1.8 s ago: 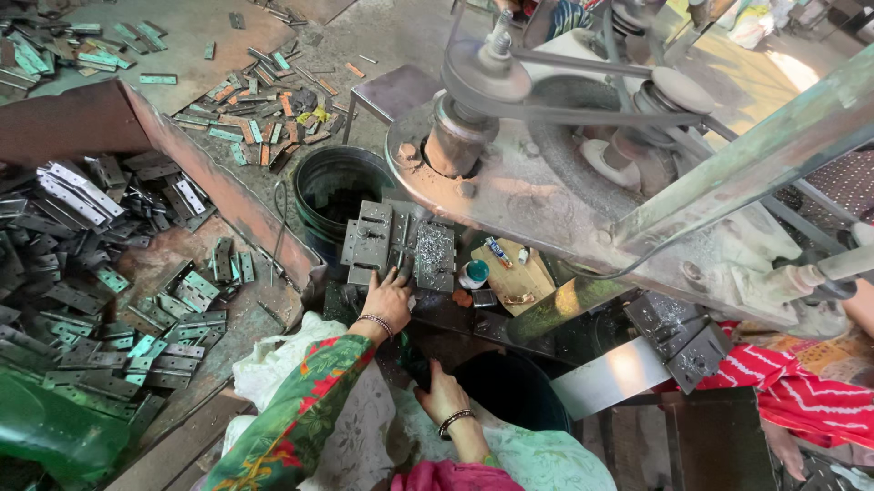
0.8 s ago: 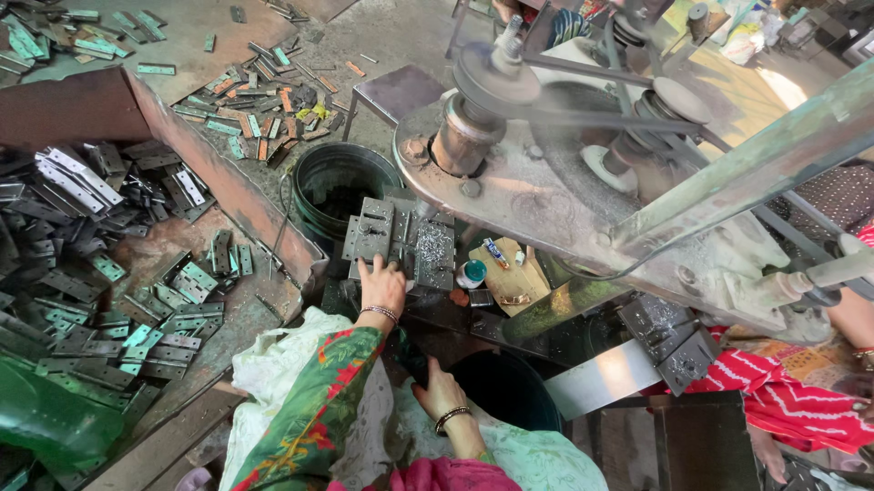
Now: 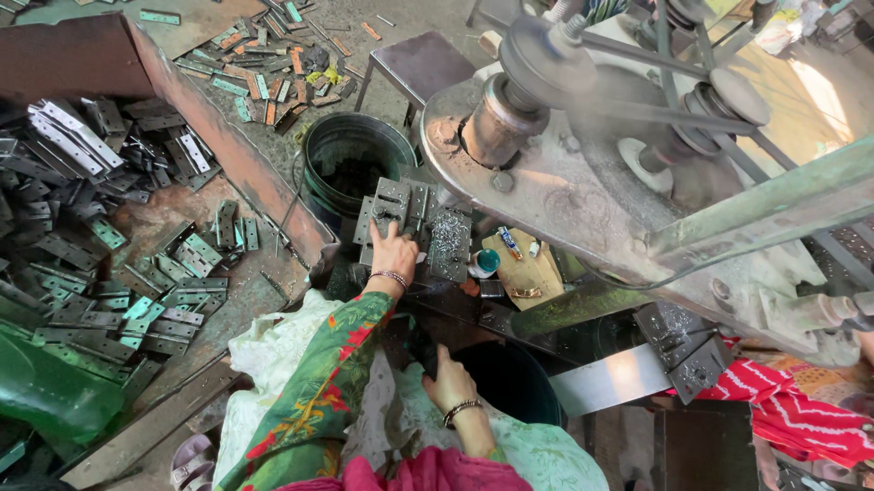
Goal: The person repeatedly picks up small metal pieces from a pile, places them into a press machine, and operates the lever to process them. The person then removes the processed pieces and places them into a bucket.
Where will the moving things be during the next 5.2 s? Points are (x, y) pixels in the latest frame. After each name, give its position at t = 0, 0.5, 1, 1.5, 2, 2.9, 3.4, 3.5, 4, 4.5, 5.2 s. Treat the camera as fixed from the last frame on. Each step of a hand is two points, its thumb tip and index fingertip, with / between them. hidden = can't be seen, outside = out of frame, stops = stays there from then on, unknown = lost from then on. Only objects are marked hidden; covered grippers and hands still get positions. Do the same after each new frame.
press lever with green wrapped handle: (423, 351) (422, 352) (408, 376) (417, 355) (415, 364) (424, 354) (422, 358) (422, 358) (422, 358) (423, 351) (422, 346)
steel hinge: (411, 239) (409, 237) (408, 236) (410, 229) (411, 221) (413, 258) (442, 269) (446, 265) (415, 263) (418, 248) (416, 241)
left hand: (406, 255)/(408, 254) (405, 251)/(403, 248) (410, 252)/(404, 248) (406, 247)/(405, 243) (412, 241)/(407, 236) (410, 287)/(408, 275) (417, 270)/(422, 260) (423, 266)/(427, 259) (415, 278)/(404, 270) (416, 262)/(413, 260) (415, 260)/(412, 256)
right hand: (427, 380)/(441, 349) (421, 377)/(438, 346) (405, 395)/(423, 362) (419, 383)/(437, 351) (413, 391)/(433, 357) (424, 376)/(442, 343) (448, 289)/(458, 277) (452, 277)/(460, 267) (423, 315)/(428, 280) (424, 381)/(442, 343) (426, 373)/(443, 339)

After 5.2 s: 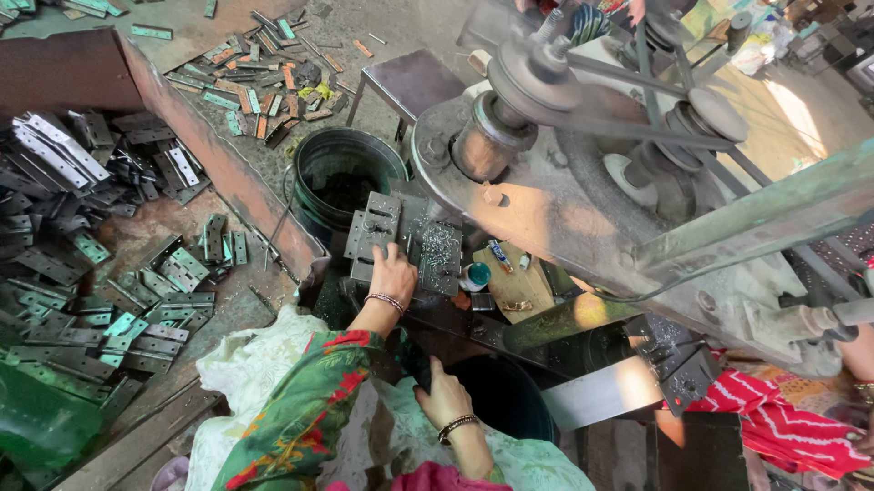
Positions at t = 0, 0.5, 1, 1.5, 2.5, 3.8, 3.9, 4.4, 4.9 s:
press lever with green wrapped handle: (415, 363) (404, 376) (408, 389) (413, 376) (397, 386) (410, 365) (408, 365) (412, 361) (421, 367)
steel hinge: hidden hidden hidden hidden hidden hidden (179, 279) (223, 260) (387, 235)
left hand: (408, 276)/(406, 272) (407, 273)/(406, 269) (406, 266)/(402, 265) (409, 266)/(403, 265) (406, 260)/(400, 254) (207, 298)/(198, 287) (209, 295)/(200, 288) (233, 273)/(215, 257) (391, 239)/(377, 215)
right hand: (418, 391)/(436, 355) (401, 401)/(420, 370) (404, 407)/(425, 375) (414, 404)/(433, 374) (395, 405)/(416, 374) (427, 384)/(439, 357) (425, 385)/(439, 357) stops

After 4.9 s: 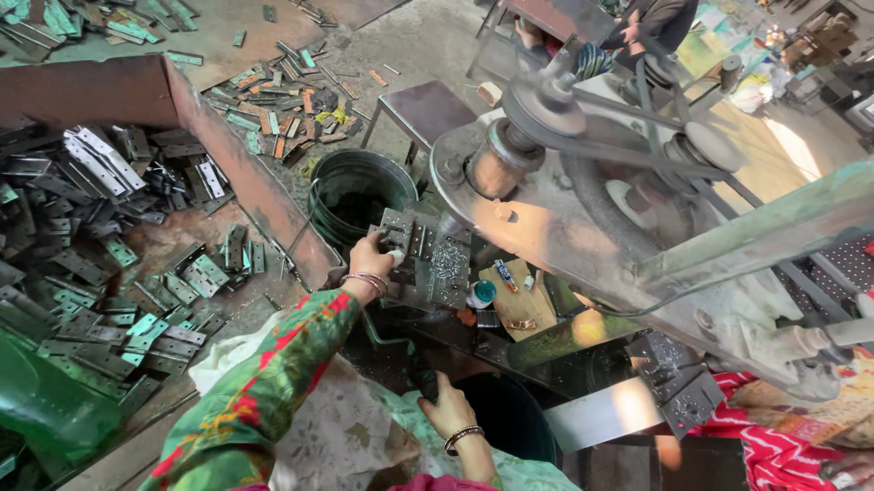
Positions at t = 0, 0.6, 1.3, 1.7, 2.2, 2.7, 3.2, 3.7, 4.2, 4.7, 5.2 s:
press lever with green wrapped handle: (423, 378) (424, 377) (408, 392) (401, 404) (414, 388) (413, 390) (404, 404) (421, 379) stops
steel hinge: (395, 248) (415, 278) (413, 266) (411, 266) (413, 262) (415, 260) (414, 261) (416, 276) (417, 285) (447, 297) (415, 286)
left hand: (398, 253)/(385, 229) (419, 293)/(409, 287) (411, 285)/(407, 280) (413, 280)/(406, 278) (417, 278)/(410, 272) (415, 274)/(407, 269) (412, 278)/(406, 272) (413, 298)/(407, 296) (410, 317)/(411, 303) (431, 294)/(430, 286) (415, 302)/(408, 294)
right hand: (421, 401)/(438, 371) (420, 403)/(442, 370) (404, 417)/(427, 383) (398, 427)/(420, 397) (414, 417)/(433, 388) (411, 418)/(429, 390) (399, 428)/(420, 402) (418, 404)/(438, 376) (419, 406)/(441, 377) (452, 311)/(458, 302) (424, 333)/(429, 309)

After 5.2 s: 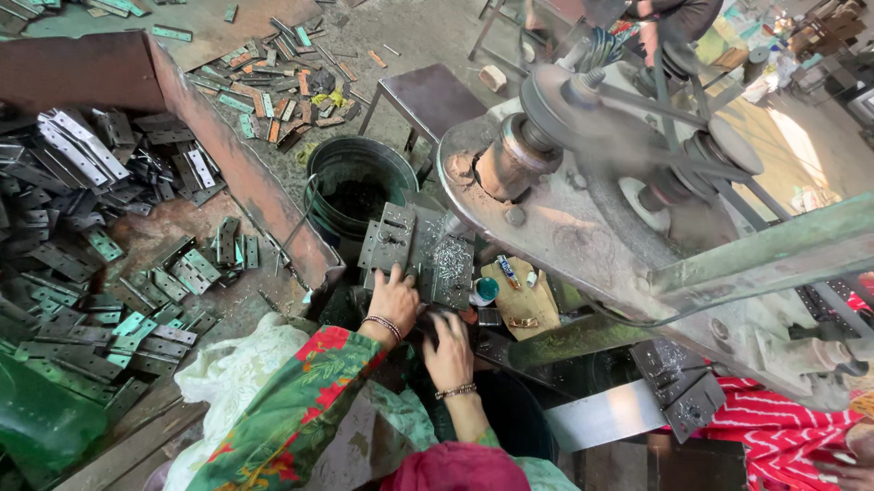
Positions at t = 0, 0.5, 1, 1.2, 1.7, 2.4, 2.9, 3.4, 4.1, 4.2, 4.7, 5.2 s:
press lever with green wrapped handle: (422, 382) (413, 397) (423, 381) (418, 388) (419, 393) (421, 388) (409, 395) (409, 407) (429, 381) (430, 379) (429, 383) (417, 383)
steel hinge: (417, 288) (420, 274) (422, 271) (424, 267) (420, 262) (418, 260) (418, 260) (422, 258) hidden hidden hidden hidden
steel hinge: hidden hidden hidden hidden hidden hidden hidden hidden hidden hidden (207, 318) (303, 285)
left hand: (417, 304)/(409, 296) (420, 289)/(413, 285) (423, 289)/(415, 285) (420, 291)/(414, 286) (417, 287)/(413, 283) (417, 279)/(411, 276) (417, 284)/(411, 277) (422, 276)/(417, 267) (299, 272)/(300, 254) (242, 304)/(245, 292) (199, 325)/(207, 320) (275, 283)/(293, 255)
right hand: (426, 337)/(432, 313) (410, 428)/(432, 389) (424, 412)/(442, 376) (417, 419)/(435, 385) (417, 420)/(436, 387) (420, 418)/(439, 384) (406, 421)/(427, 388) (404, 426)/(424, 396) (429, 402)/(442, 373) (429, 400)/(442, 372) (430, 405)/(444, 376) (418, 408)/(432, 377)

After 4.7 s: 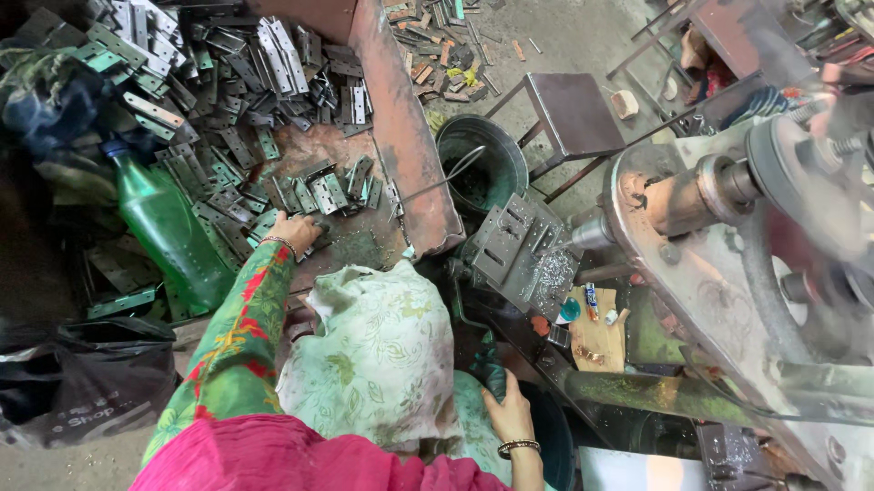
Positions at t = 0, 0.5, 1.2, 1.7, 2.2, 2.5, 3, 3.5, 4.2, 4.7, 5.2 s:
press lever with green wrapped handle: (490, 371) (483, 367) (486, 365) (487, 365) (497, 368) (469, 375) (490, 366) (468, 374) (467, 379) (485, 369) (472, 375)
steel hinge: (313, 235) (415, 237) (520, 268) (517, 265) (519, 265) (521, 264) (526, 258) (523, 263) (523, 250) stops
left hand: (305, 238)/(312, 236) (392, 226)/(416, 207) (499, 279)/(507, 269) (502, 289)/(505, 277) (502, 279)/(514, 273) (504, 280)/(511, 274) (508, 281)/(509, 273) (511, 282)/(512, 274) (512, 266)/(506, 261) stops
right hand: (485, 391)/(504, 370) (474, 390)/(494, 367) (470, 390)/(497, 366) (471, 387)/(497, 364) (482, 389)/(509, 365) (457, 399)/(486, 375) (477, 390)/(501, 367) (454, 390)/(483, 372) (454, 397)/(483, 374) (472, 394)/(498, 370) (460, 399)/(487, 376)

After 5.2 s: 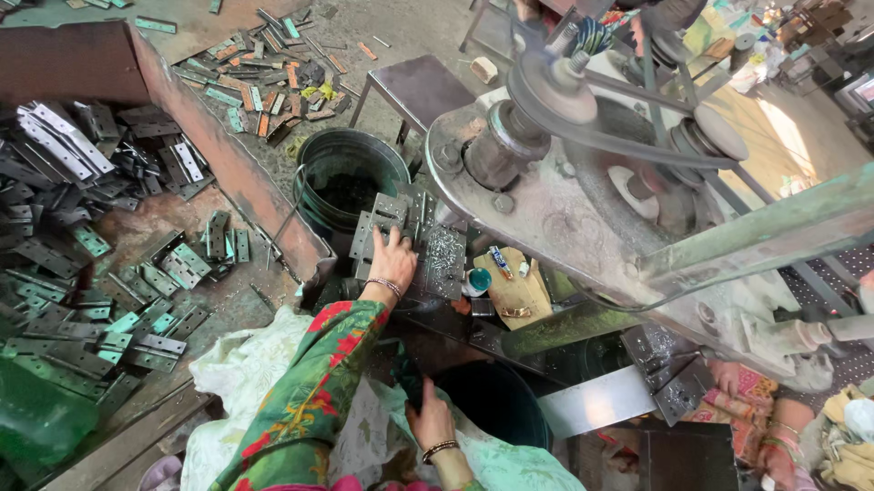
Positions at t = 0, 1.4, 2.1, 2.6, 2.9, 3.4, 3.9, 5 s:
press lever with green wrapped handle: (408, 379) (404, 385) (424, 366) (420, 366) (425, 374) (425, 374) (416, 370) (410, 380)
steel hinge: (414, 240) (412, 234) (411, 261) (413, 275) (437, 279) (408, 276) (412, 263) (412, 250)
left hand: (410, 260)/(404, 255) (408, 255)/(406, 251) (409, 281)/(403, 272) (409, 303)/(407, 292) (421, 281)/(414, 272) (405, 268)/(397, 254) (410, 280)/(405, 275) (409, 270)/(404, 266)
right hand: (408, 407)/(426, 374) (401, 410)/(424, 377) (423, 393)/(440, 360) (418, 391)/(437, 358) (444, 334)/(454, 318) (426, 308)/(425, 285) (419, 396)/(436, 360) (407, 408)/(426, 375)

